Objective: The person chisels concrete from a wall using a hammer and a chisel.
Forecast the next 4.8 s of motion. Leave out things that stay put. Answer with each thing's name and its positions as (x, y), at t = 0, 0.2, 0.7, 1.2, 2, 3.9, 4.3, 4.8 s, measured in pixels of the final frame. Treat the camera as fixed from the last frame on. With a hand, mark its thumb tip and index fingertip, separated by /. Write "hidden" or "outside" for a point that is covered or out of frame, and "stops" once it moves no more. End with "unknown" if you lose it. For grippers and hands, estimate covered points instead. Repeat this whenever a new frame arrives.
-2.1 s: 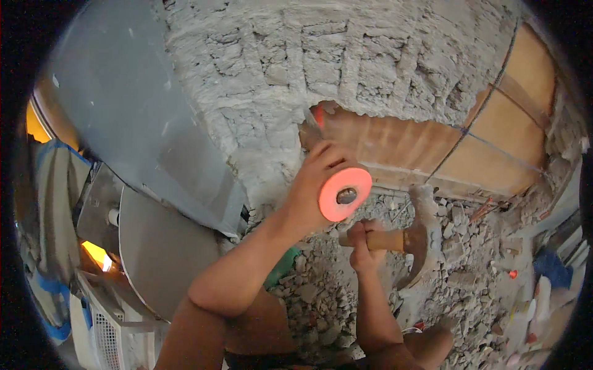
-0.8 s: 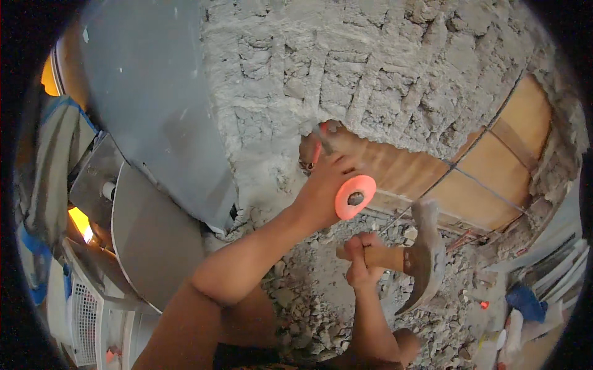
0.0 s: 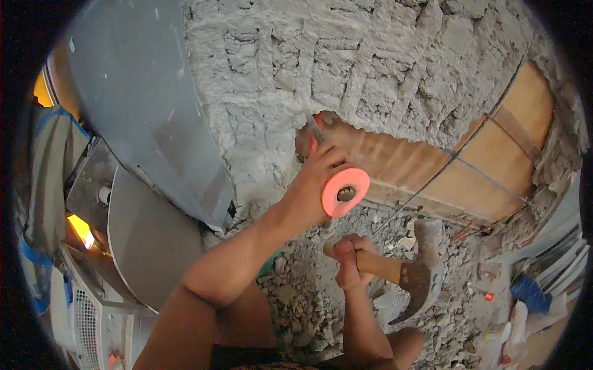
chisel with orange hand guard: (342, 187) (341, 188) (342, 188) (343, 184) (294, 189) hidden hidden hidden
claw hammer with wooden handle: (397, 271) (391, 272) (389, 280) (382, 288) (345, 303) (326, 273) (334, 271) (340, 275)
left hand: (348, 198)/(355, 180) (347, 199)/(356, 180) (349, 198)/(357, 179) (347, 193)/(354, 175) (311, 178)/(319, 173) unknown
right hand: (342, 244)/(344, 251) (338, 244)/(343, 249) (341, 247)/(344, 254) (338, 250)/(339, 251) (320, 275)/(323, 281) (319, 289)/(323, 279) (325, 291)/(327, 289) (325, 290)/(326, 291)

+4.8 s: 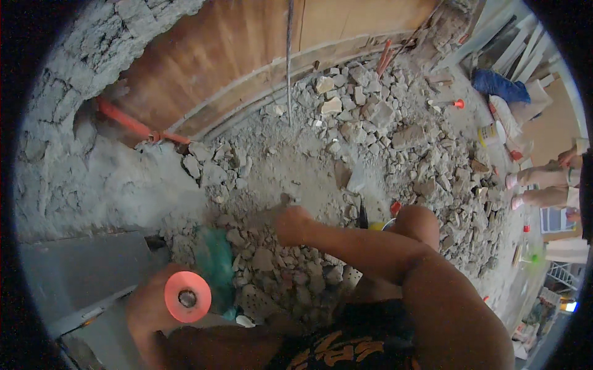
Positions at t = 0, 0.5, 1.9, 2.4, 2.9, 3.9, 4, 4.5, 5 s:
chisel with orange hand guard: hidden hidden (200, 282) (197, 272) (197, 269) (175, 225) (165, 223) (141, 245) (121, 264)
claw hammer with wooden handle: (286, 204) (288, 210) (242, 126) (234, 111) (235, 109) (248, 137) (250, 152) (304, 173) (276, 185)
right hand: (286, 234)/(289, 232) (296, 239)/(296, 233) (254, 152)/(257, 140) (248, 144)/(251, 134) (249, 144)/(250, 128) (254, 182)/(259, 179) (256, 185)/(262, 180) (252, 189)/(259, 192) (244, 208)/(233, 185)

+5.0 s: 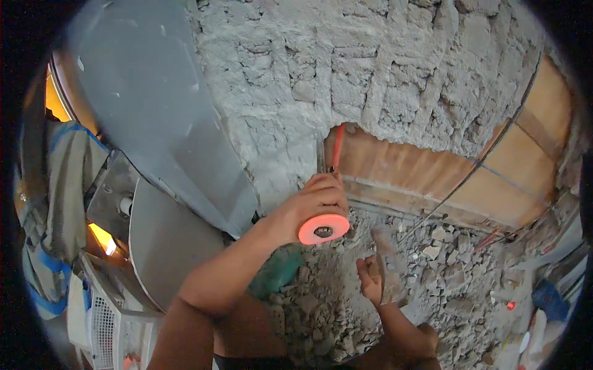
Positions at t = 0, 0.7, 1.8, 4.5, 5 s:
chisel with orange hand guard: (322, 224) (349, 208) (334, 198) hidden (336, 188)
claw hammer with wooden handle: (386, 268) (407, 334) (390, 316) hidden (391, 278)
left hand: (335, 234)/(341, 223) (354, 219)/(359, 204) (346, 206)/(353, 196) unknown
right hand: (359, 264)/(365, 248) (361, 290)/(367, 295) (371, 288)/(371, 283) (354, 250)/(371, 233) (366, 263)/(365, 255)

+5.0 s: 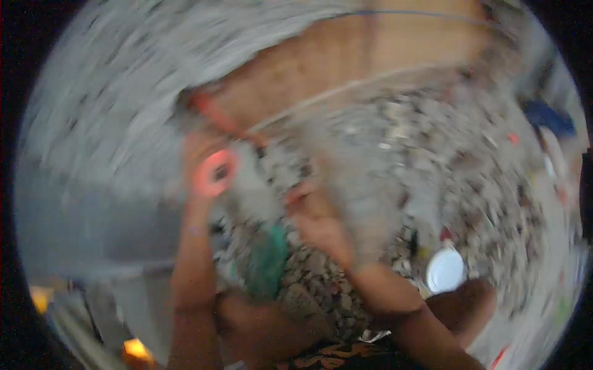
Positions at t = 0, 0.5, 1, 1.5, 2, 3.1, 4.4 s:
chisel with orange hand guard: (214, 170) (213, 173) (210, 165) (207, 164) (207, 154) (206, 148) (206, 146)
claw hammer with wooden handle: (338, 211) (321, 217) (294, 204) (296, 210) (288, 199) (335, 220) (260, 183)
left hand: (231, 171)/(230, 156) (224, 172)/(220, 156) (222, 169)/(216, 149) (221, 169)/(213, 146) (225, 167)/(214, 141) (221, 157)/(205, 130) (222, 153)/(206, 129)
right hand: (296, 217)/(287, 211) (272, 222)/(274, 226) (261, 223)/(263, 221) (262, 223)/(266, 225) (264, 219)/(266, 214) (267, 221)/(271, 216) (251, 212)/(255, 215)

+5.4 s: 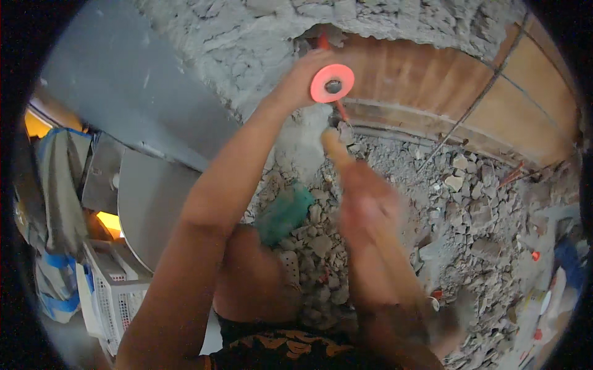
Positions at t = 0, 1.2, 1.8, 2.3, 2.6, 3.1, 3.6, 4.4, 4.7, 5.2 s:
chisel with orange hand guard: (330, 80) (321, 84) (325, 85) (327, 85) (328, 86) (331, 97) (340, 145) (355, 85) (349, 81) (360, 79)
claw hammer with wooden handle: (398, 264) (334, 146) (346, 151) (347, 152) (340, 148) (403, 171) (409, 189) (383, 197) (399, 210) (426, 217)
left hand: (337, 90)/(339, 67) (331, 89)/(338, 70) (328, 97)/(334, 78) (332, 98)/(339, 79) (331, 92)/(336, 75) (345, 114)/(348, 107) (343, 164)/(350, 153) (364, 97)/(375, 73) (354, 92)/(360, 71) (368, 89)/(370, 62)
right hand: (329, 163)/(331, 160) (318, 157)/(325, 145) (322, 164)/(325, 165) (324, 164)/(327, 164) (325, 163)/(327, 162) (378, 178)/(376, 181) (385, 186)/(385, 191) (340, 181)/(340, 179) (332, 175)/(334, 177) (367, 181)/(362, 180)

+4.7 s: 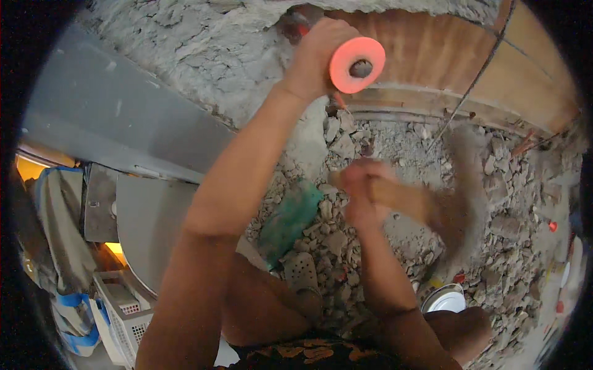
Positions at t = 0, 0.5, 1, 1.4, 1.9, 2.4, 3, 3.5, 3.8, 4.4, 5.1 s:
chisel with orange hand guard: (352, 61) (364, 57) (364, 52) (353, 49) (353, 49) (353, 52) (349, 47) (345, 44) (312, 138) (352, 84) (362, 62)
claw hammer with wooden handle: (424, 205) (458, 216) (466, 224) (403, 139) (388, 143) (385, 136) (388, 142) (374, 156) (447, 152) (472, 153) (497, 241)
left hand: (359, 73)/(364, 47) (376, 67)/(374, 36) (382, 60)/(371, 32) (364, 60)/(366, 33) (358, 62)/(357, 33) (359, 59)/(361, 32) (355, 61)/(355, 29) (356, 58)/(353, 32) (325, 136)/(333, 128) (360, 100)/(375, 80) (365, 77)/(377, 54)
right hand: (345, 171)/(347, 173) (387, 179)/(381, 176) (391, 179)/(390, 177) (361, 156)/(363, 161) (345, 162)/(348, 162) (350, 158)/(350, 162) (352, 160)/(352, 160) (350, 170)/(350, 172) (412, 160)/(411, 161) (426, 149)/(432, 155) (443, 190)/(447, 206)

